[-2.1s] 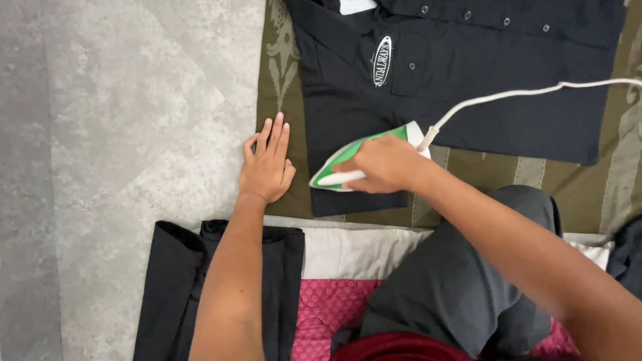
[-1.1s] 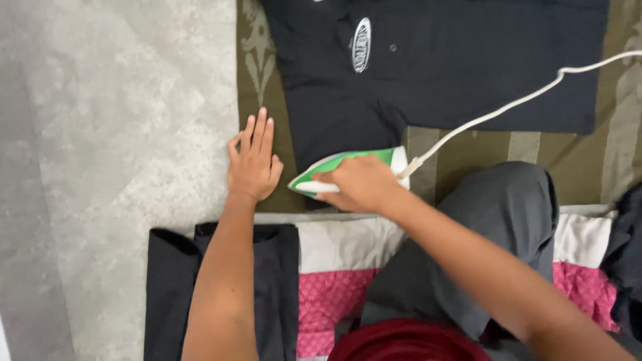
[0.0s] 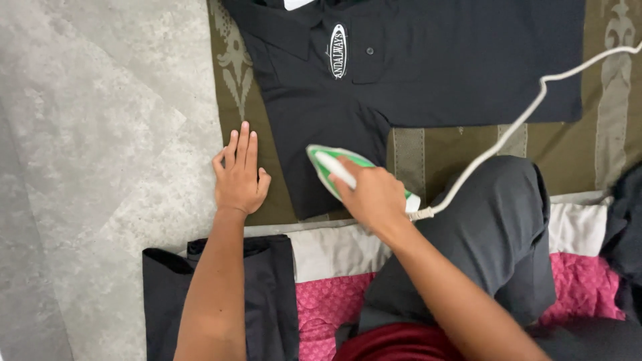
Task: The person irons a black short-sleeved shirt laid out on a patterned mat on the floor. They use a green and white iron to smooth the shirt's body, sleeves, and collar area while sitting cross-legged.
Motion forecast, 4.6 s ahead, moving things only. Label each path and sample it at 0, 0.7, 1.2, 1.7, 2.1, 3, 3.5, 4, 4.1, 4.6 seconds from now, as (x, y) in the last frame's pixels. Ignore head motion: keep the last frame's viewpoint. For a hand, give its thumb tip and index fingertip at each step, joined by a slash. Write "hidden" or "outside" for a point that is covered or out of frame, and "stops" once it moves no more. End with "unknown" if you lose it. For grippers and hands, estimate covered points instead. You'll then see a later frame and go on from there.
green and white iron: (361, 183) (373, 169) (373, 158) (328, 118) (328, 127) (340, 163) (345, 180) (350, 188) (344, 190) (348, 187)
right hand: (337, 182)/(337, 162) (365, 153)/(376, 134) (361, 143)/(372, 125) (306, 115)/(305, 95) (303, 126)/(305, 106) (314, 173)/(311, 158) (320, 200)/(314, 184) (325, 216)/(317, 203) (320, 218)/(312, 204) (322, 214)/(314, 198)

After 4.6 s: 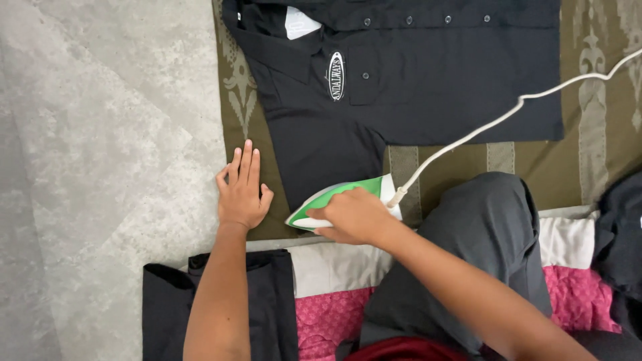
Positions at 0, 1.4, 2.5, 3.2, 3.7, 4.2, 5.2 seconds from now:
green and white iron: (346, 207) (351, 202) (348, 181) (349, 174) (341, 166) (339, 160) (327, 156)
right hand: (321, 233)/(313, 218) (328, 225)/(319, 210) (323, 176)/(327, 158) (326, 169)/(331, 150) (318, 160)/(323, 142) (316, 152)/(323, 134) (301, 154)/(302, 137)

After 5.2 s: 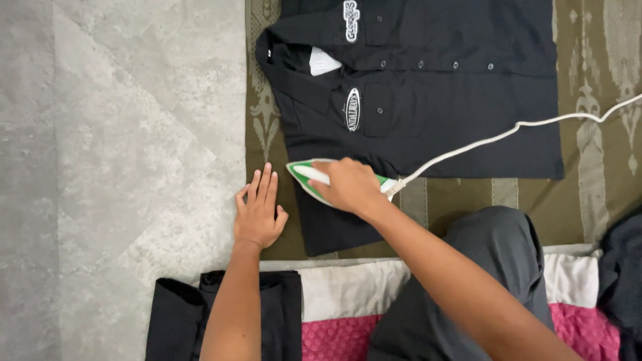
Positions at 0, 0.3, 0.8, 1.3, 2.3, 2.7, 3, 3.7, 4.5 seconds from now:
green and white iron: (339, 183) (337, 179) (353, 221) (348, 217) (333, 182) (336, 191) (356, 220) (369, 239) (506, 168)
right hand: (315, 180)/(316, 165) (315, 178)/(316, 164) (329, 231)/(323, 215) (323, 218)/(325, 201) (308, 176)/(315, 161) (310, 192)/(316, 177) (333, 235)/(328, 219) (345, 265)/(337, 249) (546, 153)/(528, 174)

